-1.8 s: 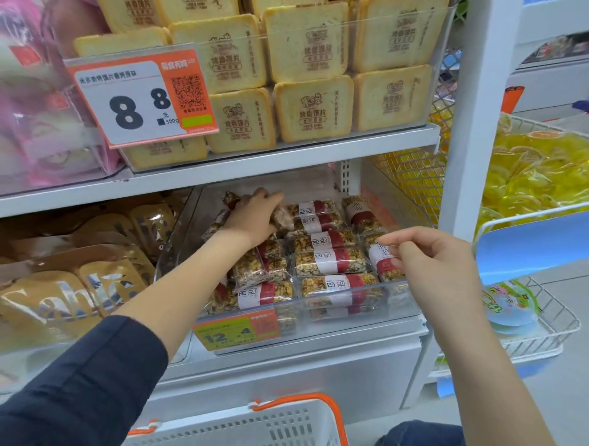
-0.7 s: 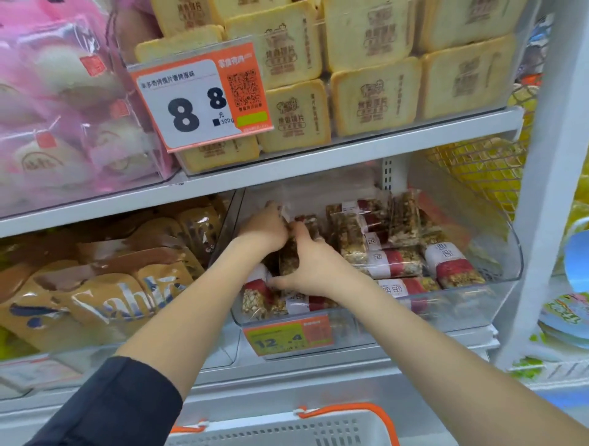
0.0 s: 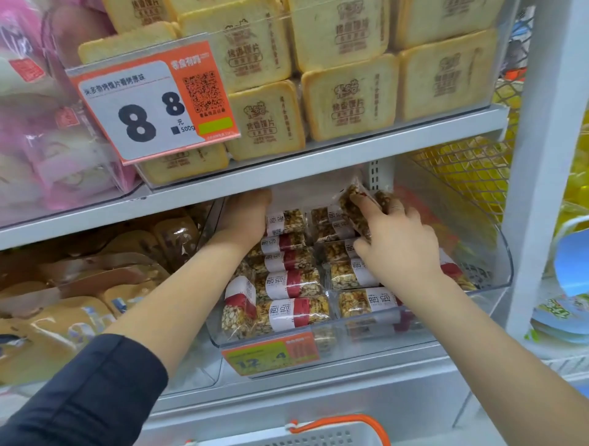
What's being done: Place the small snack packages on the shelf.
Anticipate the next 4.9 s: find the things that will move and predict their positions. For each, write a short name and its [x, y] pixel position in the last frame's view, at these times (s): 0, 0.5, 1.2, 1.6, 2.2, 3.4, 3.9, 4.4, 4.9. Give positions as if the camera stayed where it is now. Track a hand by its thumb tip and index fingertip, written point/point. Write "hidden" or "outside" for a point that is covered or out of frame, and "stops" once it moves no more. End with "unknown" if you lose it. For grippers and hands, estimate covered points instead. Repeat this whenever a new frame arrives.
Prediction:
nut bar with red and white label: [361, 211] [353, 217] [348, 219] [349, 218] [347, 225] [348, 230] [326, 240] [321, 242] [316, 251]
nut bar with red and white label: [239, 303] [239, 303] [259, 290] [276, 233] [278, 229] [279, 234] hidden hidden hidden
left hand: [263, 203]/[266, 199] [262, 222]/[270, 201] [270, 313]/[267, 227] [271, 238]/[287, 212] [263, 220]/[275, 215] [260, 244]/[266, 230] [307, 256]/[313, 208] [301, 258]/[305, 218] [298, 263]/[305, 233]
right hand: [362, 231]/[358, 187] [360, 238]/[352, 194] [354, 238]/[350, 195] [352, 237]/[348, 194] [349, 240]/[342, 196] [344, 242]/[340, 195] [330, 258]/[331, 198] [322, 255]/[318, 221] [347, 251]/[316, 228]

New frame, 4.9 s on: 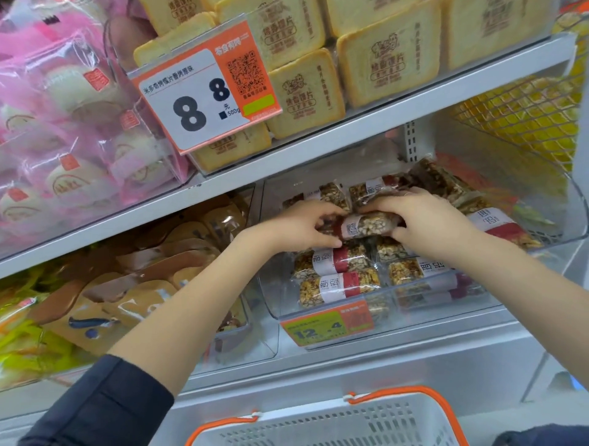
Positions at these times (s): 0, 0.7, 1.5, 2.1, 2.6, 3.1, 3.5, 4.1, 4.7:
nut bar with red and white label: [359, 226] [326, 233] [325, 229] [323, 218] [324, 228] [326, 232] [322, 233] hidden hidden
nut bar with red and white label: hidden hidden hidden [410, 199] [410, 199] [408, 197] [399, 195] [351, 239] [346, 241]
left hand: [342, 238]/[346, 209] [322, 244]/[312, 224] [319, 243]/[309, 221] [310, 232]/[302, 218] [306, 240]/[315, 214] [317, 246]/[317, 211] [311, 255]/[311, 211] [350, 269]/[338, 222] [319, 250]/[328, 191]
right hand: [392, 222]/[357, 203] [416, 220]/[385, 187] [416, 222]/[386, 202] [372, 231]/[333, 217] [381, 232]/[337, 235] [400, 228]/[418, 182] [416, 213]/[406, 167] [370, 205]/[373, 198] [343, 243]/[335, 221]

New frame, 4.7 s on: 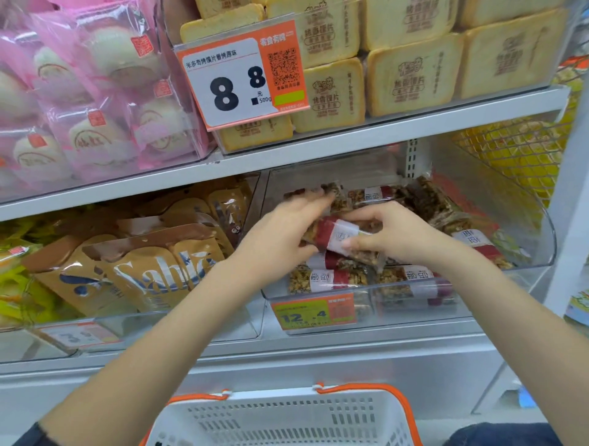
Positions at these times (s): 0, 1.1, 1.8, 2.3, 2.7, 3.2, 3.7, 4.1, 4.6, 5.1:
nut bar with red and white label: [342, 238] [325, 244] stops
nut bar with red and white label: [431, 200] [423, 201] [364, 244] [334, 262] [325, 269] stops
left hand: [316, 242]/[333, 189] [312, 246]/[315, 211] [344, 259]/[336, 214] [303, 268]/[306, 232] [311, 283]/[311, 243] [332, 243]/[315, 218] [354, 217]/[325, 193] [316, 207]/[316, 177] [325, 220]/[328, 203] [322, 229]/[329, 203]
right hand: [339, 239]/[334, 218] [418, 223]/[429, 186] [407, 195]/[377, 220] [351, 246]/[370, 269] [338, 248]/[358, 229] [323, 243]/[329, 219] [398, 233]/[399, 212] stops

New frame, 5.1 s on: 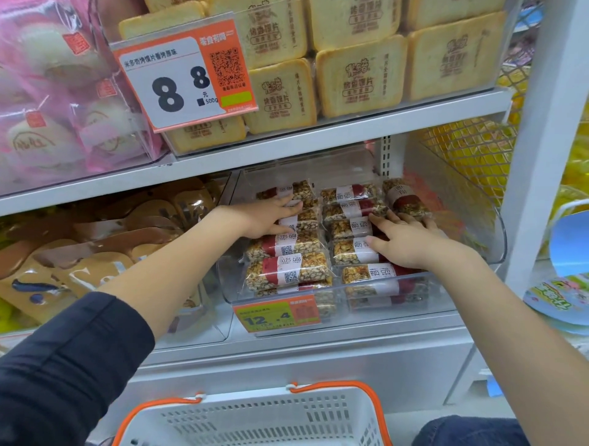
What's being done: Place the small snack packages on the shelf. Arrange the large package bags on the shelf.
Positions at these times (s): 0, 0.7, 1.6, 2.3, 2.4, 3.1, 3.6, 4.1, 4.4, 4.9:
brown Sablé pouch: [32, 287] [32, 287] [32, 287] [32, 287] [32, 287] outside outside outside outside [11, 333]
brown Sablé pouch: [106, 276] [106, 276] [106, 276] [106, 276] [106, 276] [78, 305] [92, 311] [93, 312] [89, 312] [95, 315]
brown Sablé pouch: hidden hidden hidden hidden hidden outside outside [40, 261] [79, 256] outside
left hand: [292, 229]/[300, 202] [312, 203]/[297, 185] [303, 227]/[286, 208] [76, 326]/[89, 264] [20, 316]/[25, 266] outside [53, 285]/[64, 271] [48, 301]/[66, 300] [49, 299]/[62, 275] [67, 308]/[71, 312]
right hand: [365, 235]/[368, 213] [360, 224]/[379, 199] [326, 210]/[331, 190] [114, 259]/[116, 204] [112, 257]/[126, 205] [59, 298]/[36, 243] [77, 306]/[87, 294] [121, 250]/[81, 199] [135, 227]/[140, 213] [66, 285]/[98, 297]

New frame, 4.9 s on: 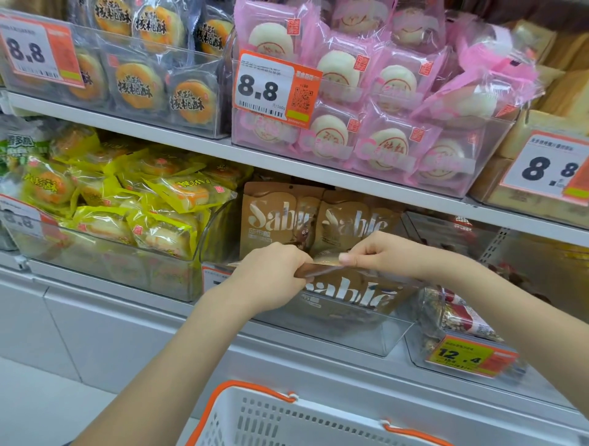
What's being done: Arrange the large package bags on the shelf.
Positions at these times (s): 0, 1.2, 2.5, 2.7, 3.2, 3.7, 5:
brown Sablé pouch: [235, 271] [229, 269] [224, 266] stops
brown Sablé pouch: [279, 219] [264, 240] [270, 241] [282, 249] [277, 246] stops
brown Sablé pouch: hidden [283, 231] [272, 229] [281, 219] [283, 213] [286, 213] [282, 204]
left hand: [311, 274]/[315, 280] [306, 269]/[293, 284] [282, 257]/[306, 255] [284, 255]/[309, 250] [280, 249]/[303, 246] [280, 249]/[307, 244] [285, 283]/[293, 277]
right hand: [333, 257]/[357, 279] [317, 257]/[314, 257] [312, 242]/[301, 244] [316, 215]/[310, 210] [317, 215]/[315, 217] [316, 218]/[319, 220] [298, 242]/[294, 240]

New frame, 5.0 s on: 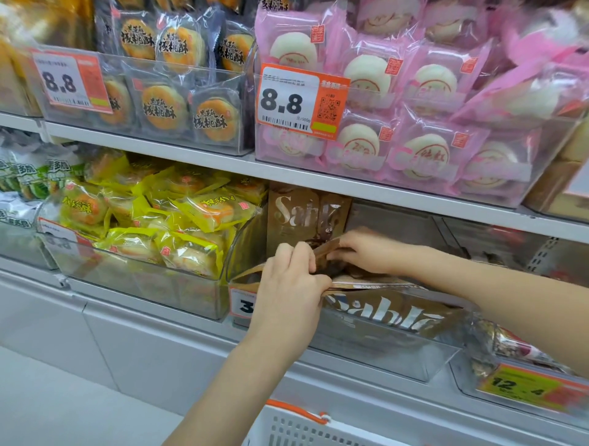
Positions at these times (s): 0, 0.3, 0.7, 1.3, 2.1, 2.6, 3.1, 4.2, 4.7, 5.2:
brown Sablé pouch: [250, 287] [249, 289] [250, 289] [285, 292] [295, 246] [295, 255] stops
brown Sablé pouch: [382, 311] [384, 313] [380, 313] [387, 316] [387, 315] [391, 317] [401, 320] stops
brown Sablé pouch: [304, 257] [304, 233] [303, 231] [311, 200] stops
brown Sablé pouch: [377, 283] [376, 282] [372, 284] [385, 293] [380, 283] [380, 283] [380, 283] [381, 281] [379, 274] [383, 247]
brown Sablé pouch: [369, 266] [369, 266] [369, 266] [369, 266] [369, 266] [375, 263] [387, 238] [392, 232] stops
left hand: [315, 303]/[324, 297] [309, 311]/[323, 300] [314, 305]/[329, 297] [327, 305]/[336, 300] [312, 318]/[329, 301] [341, 304]/[351, 283] [357, 300]/[371, 283] [360, 295]/[375, 284] [351, 296]/[370, 288] [355, 292]/[374, 282]
right hand: [326, 256]/[321, 254] [335, 227]/[335, 229] [337, 235]/[339, 228] [322, 290]/[310, 287] [329, 230]/[328, 227] [404, 276]/[362, 253] [407, 212]/[409, 211] [401, 293]/[378, 258] [414, 273]/[410, 274] [387, 227]/[393, 210]

